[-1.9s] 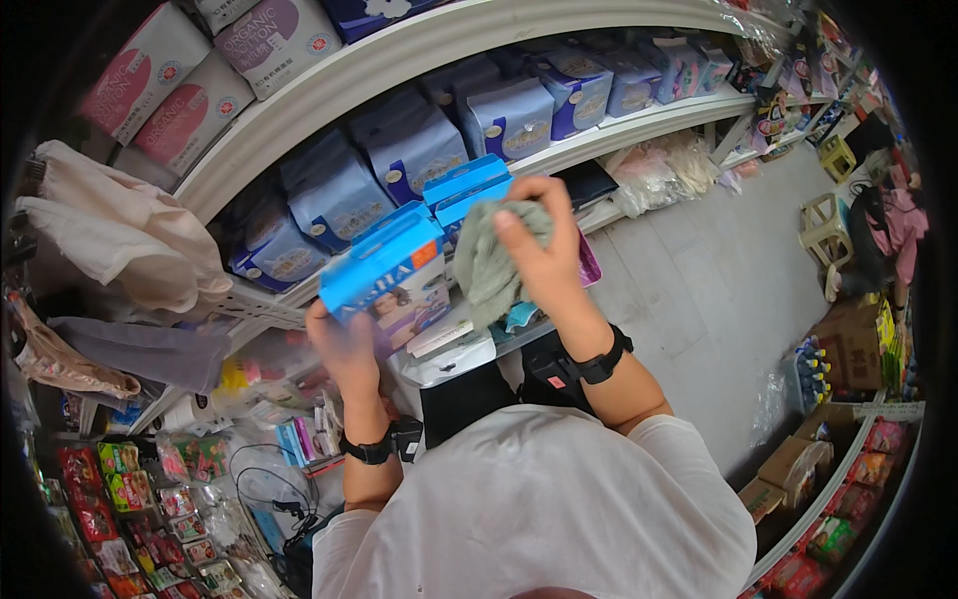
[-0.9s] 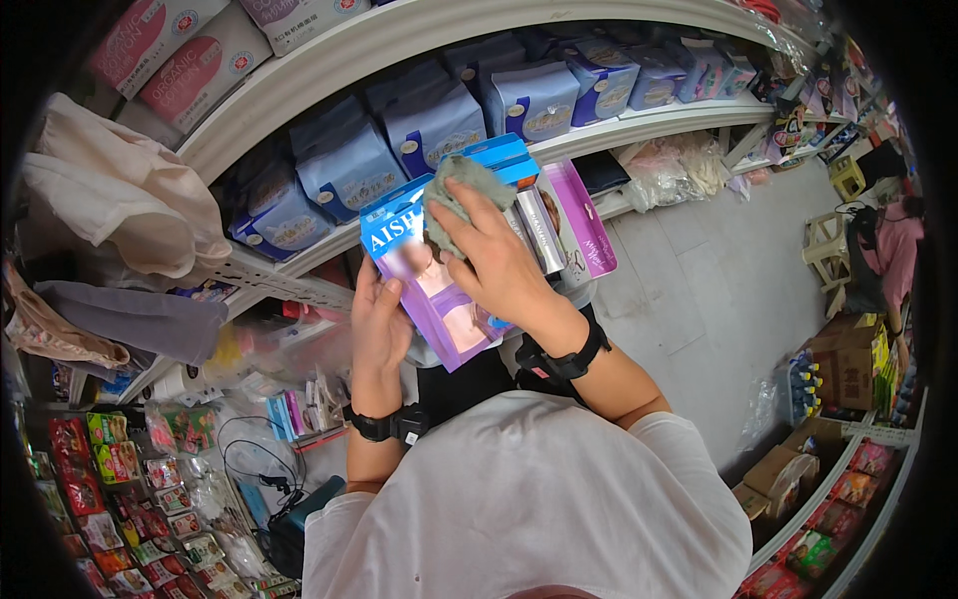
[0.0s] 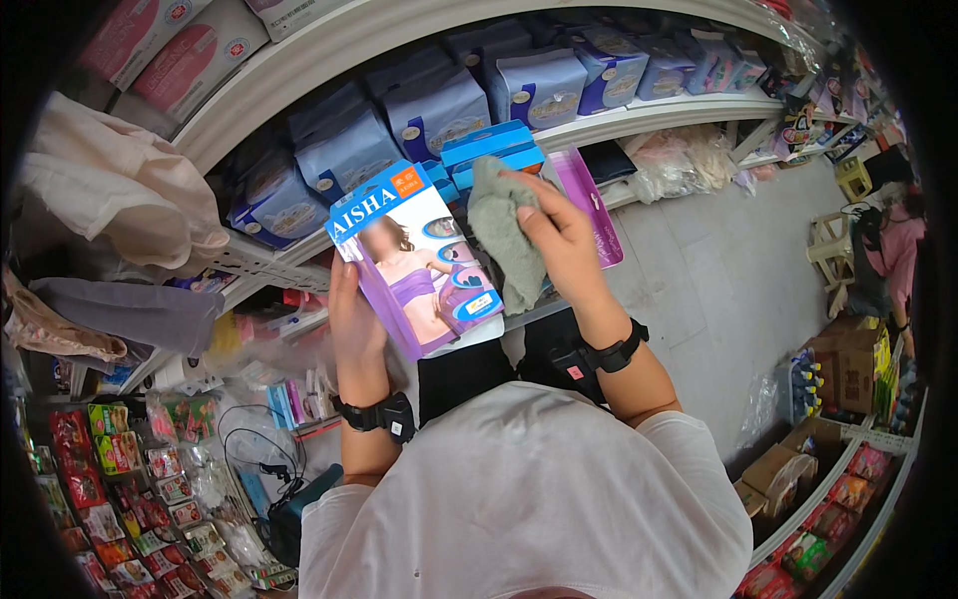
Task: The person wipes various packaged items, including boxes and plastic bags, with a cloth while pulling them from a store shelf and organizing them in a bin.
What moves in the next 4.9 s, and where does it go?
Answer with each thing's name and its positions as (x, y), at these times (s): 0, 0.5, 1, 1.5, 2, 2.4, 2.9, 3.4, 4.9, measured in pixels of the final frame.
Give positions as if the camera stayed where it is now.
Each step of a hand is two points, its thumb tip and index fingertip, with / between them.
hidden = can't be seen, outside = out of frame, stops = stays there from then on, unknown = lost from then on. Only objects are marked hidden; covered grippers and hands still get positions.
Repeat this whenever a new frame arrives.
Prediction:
gray-green cloth: (504, 228) (455, 201) (504, 226) (431, 247) (447, 223) (508, 203) (459, 262) (508, 248) (504, 258)
blue and purple AISHA box: (416, 262) (422, 262) (397, 252) (421, 269) (421, 269) (417, 250) (372, 245) (393, 245) (317, 234)
left hand: (351, 262)/(366, 225) (359, 261)/(370, 223) (341, 269)/(333, 224) (422, 300)/(388, 236) (413, 290)/(384, 230) (372, 272)/(353, 225) (317, 261)/(319, 221) (295, 269)/(331, 231) (268, 309)/(261, 270)
right hand: (520, 212)/(504, 179) (456, 245)/(454, 173) (522, 236)/(512, 192) (448, 280)/(425, 233) (445, 273)/(424, 226) (510, 200)/(507, 156) (472, 271)/(445, 210) (494, 245)/(491, 207) (486, 264)/(502, 254)

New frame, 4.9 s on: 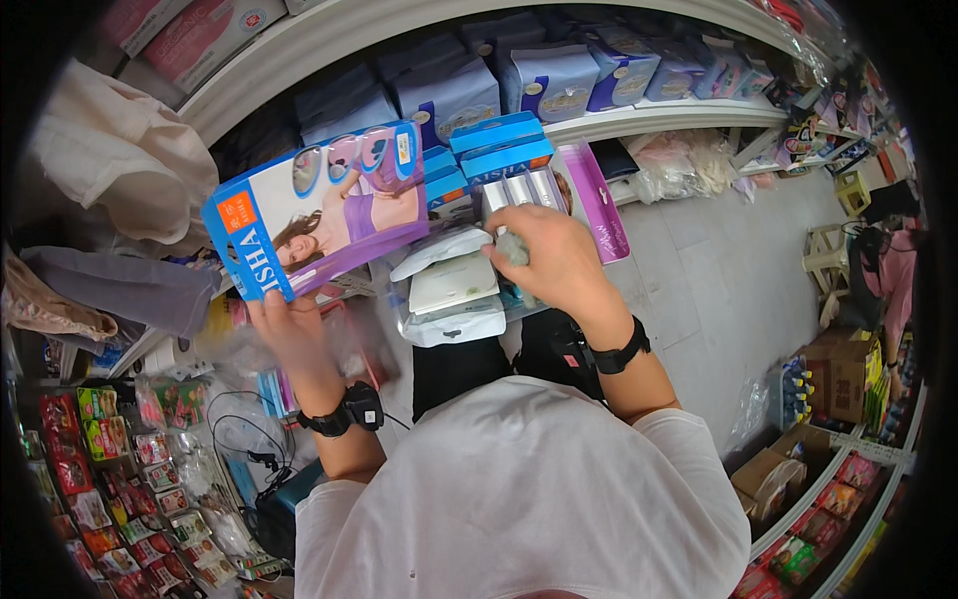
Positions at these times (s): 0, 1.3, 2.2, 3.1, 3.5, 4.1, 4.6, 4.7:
gray-green cloth: (510, 247) (499, 279) hidden (499, 228) (517, 173) (448, 183) (439, 205) (440, 206)
blue and purple AISHA box: (322, 213) (409, 241) (404, 213) (436, 227) stops
white DEANFUN box: (454, 283) (454, 283) (454, 283) (447, 253) (439, 233) (433, 280) (380, 208) (376, 206)
white plastic pouch: (442, 250) (434, 266) (424, 262) hidden hidden hidden hidden hidden
left hand: (266, 289)/(260, 249) (390, 278)/(388, 236) (394, 244)/(386, 210) (378, 256)/(365, 219) (418, 252)/(410, 224) (431, 262)/(421, 232) (358, 230)/(363, 208) (355, 228)/(361, 204)
right hand: (492, 252)/(509, 242) (496, 282)/(492, 256) (489, 268)/(477, 255) (485, 230)/(488, 213) (503, 203)/(528, 139) (425, 263)/(401, 215) (456, 266)/(428, 213) (461, 266)/(434, 211)

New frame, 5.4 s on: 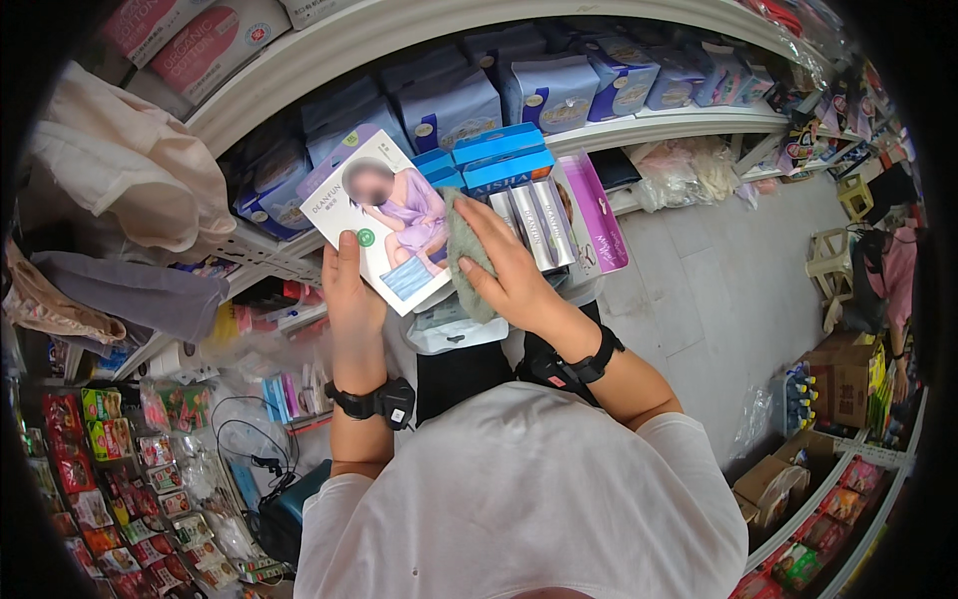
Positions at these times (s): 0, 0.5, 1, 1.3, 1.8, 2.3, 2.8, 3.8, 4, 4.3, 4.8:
gray-green cloth: (467, 255) (509, 222) (439, 208) (486, 218) (406, 215) (518, 195) (512, 204) (531, 233) (535, 236) (529, 239) (542, 264)
blue and purple AISHA box: (436, 240) (436, 240) (436, 240) (436, 240) (436, 240) (436, 240) (436, 240) (441, 259) (448, 259) stops
white DEANFUN box: (382, 217) (414, 230) (391, 196) (397, 196) (435, 191) (385, 194) (342, 206) (407, 245) (431, 234) (440, 236) (431, 230)
left hand: (344, 232)/(356, 209) (342, 240)/(373, 217) (340, 231)/(361, 204) (349, 240)/(365, 210) (369, 236)/(393, 212) (325, 245)/(344, 216) (293, 265)/(299, 228) (397, 271)/(384, 236) (419, 259)/(411, 232) (422, 253)/(415, 231) (396, 279)/(377, 253)
right hand: (465, 262)/(463, 201) (507, 216)/(506, 172) (457, 273)/(415, 240) (496, 212)/(496, 162) (425, 281)/(392, 258) (529, 207)/(524, 155) (519, 218)/(509, 194) (481, 273)/(482, 269) (484, 282)/(483, 277) (479, 283)/(479, 279) (513, 328)/(508, 315)

